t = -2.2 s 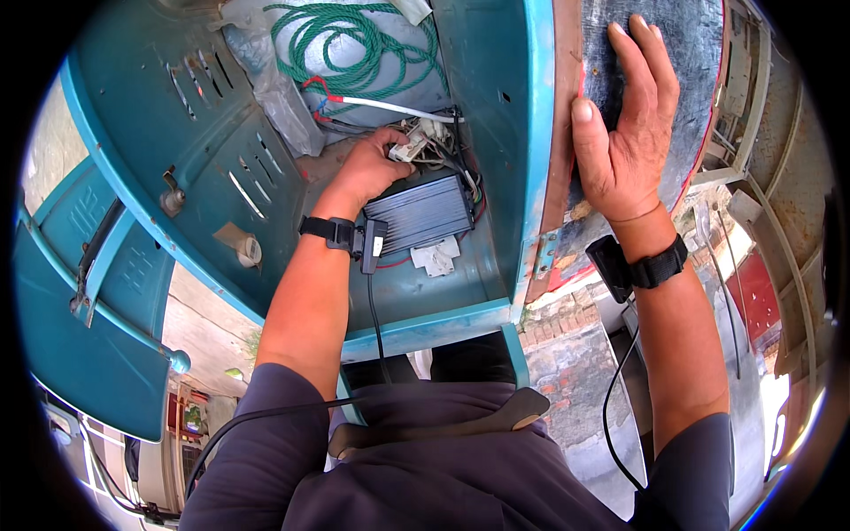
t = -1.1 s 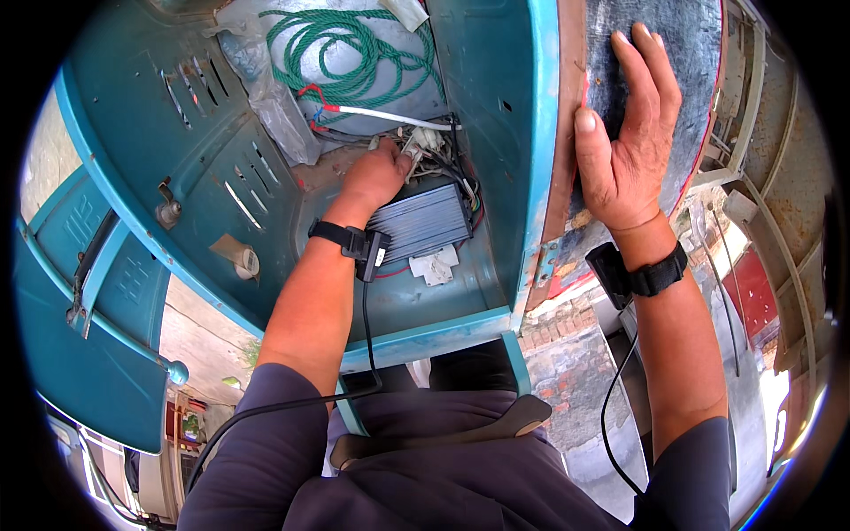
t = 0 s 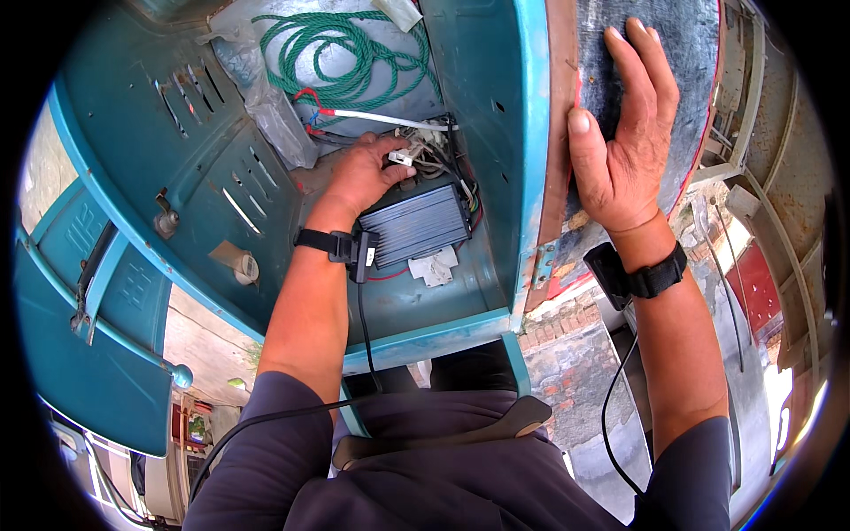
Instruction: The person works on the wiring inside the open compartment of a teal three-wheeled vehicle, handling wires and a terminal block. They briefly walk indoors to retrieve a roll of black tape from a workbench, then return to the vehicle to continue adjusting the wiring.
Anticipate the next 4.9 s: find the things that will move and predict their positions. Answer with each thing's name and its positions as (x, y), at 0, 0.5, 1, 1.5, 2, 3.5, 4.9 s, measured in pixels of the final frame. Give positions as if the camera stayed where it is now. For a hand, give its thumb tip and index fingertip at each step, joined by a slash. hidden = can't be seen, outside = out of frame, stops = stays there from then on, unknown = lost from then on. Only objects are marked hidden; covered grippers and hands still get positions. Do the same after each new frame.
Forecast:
left hand: (408, 173)/(403, 144) (420, 154)/(411, 134) (433, 121)/(413, 126) (433, 114)/(416, 123) (437, 121)/(411, 123) (398, 143)/(393, 134) (387, 121)/(394, 124)
right hand: (576, 112)/(610, 32) (572, 108)/(616, 38) (578, 96)/(620, 33) stops

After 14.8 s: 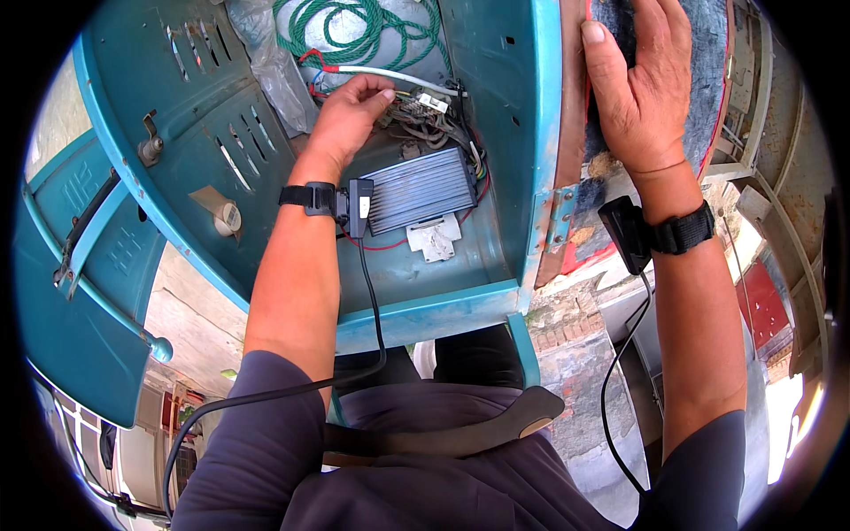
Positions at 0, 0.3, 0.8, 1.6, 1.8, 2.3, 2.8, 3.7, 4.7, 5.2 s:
left hand: (391, 93)/(394, 88) (390, 97)/(395, 91) (389, 98)/(396, 92) (389, 95)/(395, 91) (387, 97)/(395, 91) (382, 102)/(395, 91) (377, 104)/(387, 86) (375, 118)/(384, 85) (376, 109)/(382, 85) (381, 111)/(390, 93)

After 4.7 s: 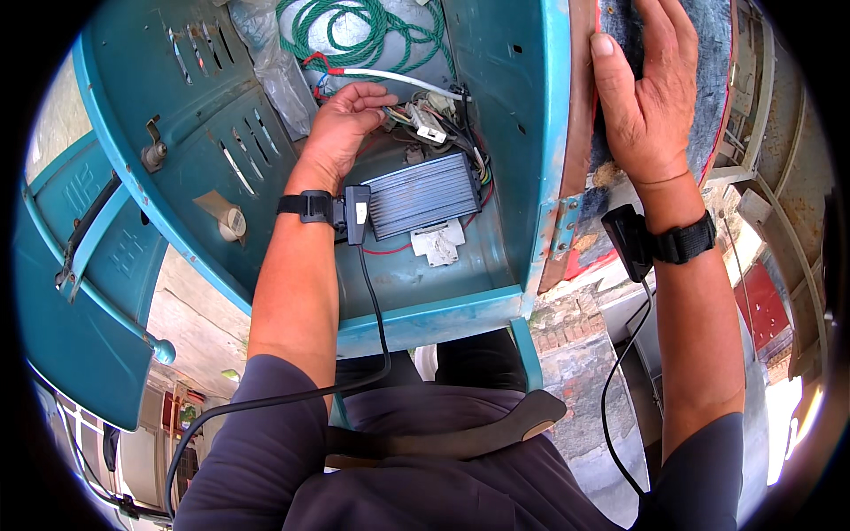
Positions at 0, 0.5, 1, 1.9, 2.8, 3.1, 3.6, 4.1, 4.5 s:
left hand: (380, 114)/(386, 89) (385, 115)/(394, 97) (372, 122)/(376, 100) (343, 99)/(347, 88) (218, 386)/(213, 364) (280, 380)/(279, 368) (344, 414)/(343, 407) (366, 413)/(375, 410) (315, 421)/(324, 420)

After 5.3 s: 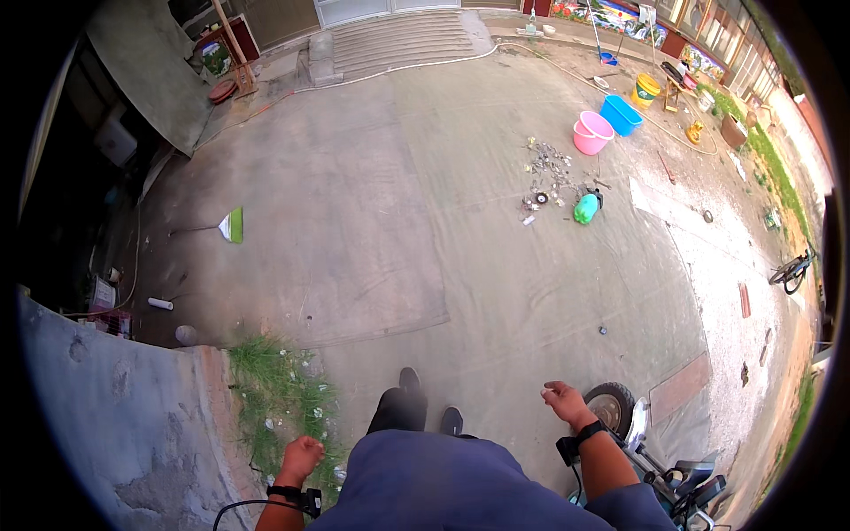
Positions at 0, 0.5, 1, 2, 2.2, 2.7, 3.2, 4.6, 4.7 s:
silver-framed screen door: (353, 9) (353, 9) (353, 9) (353, 9) (353, 9) (353, 9) outside outside outside
left hand: (321, 446)/(320, 448) (324, 225)/(322, 230) (336, 131)/(334, 136) (371, 27)/(367, 31) (371, 16)/(367, 20) outside outside outside outside
right hand: (544, 393)/(549, 386) (525, 256)/(530, 264) (489, 110)/(493, 119) (459, 25)/(461, 30) (449, 6)/(451, 11) outside/(447, 1) outside outside outside

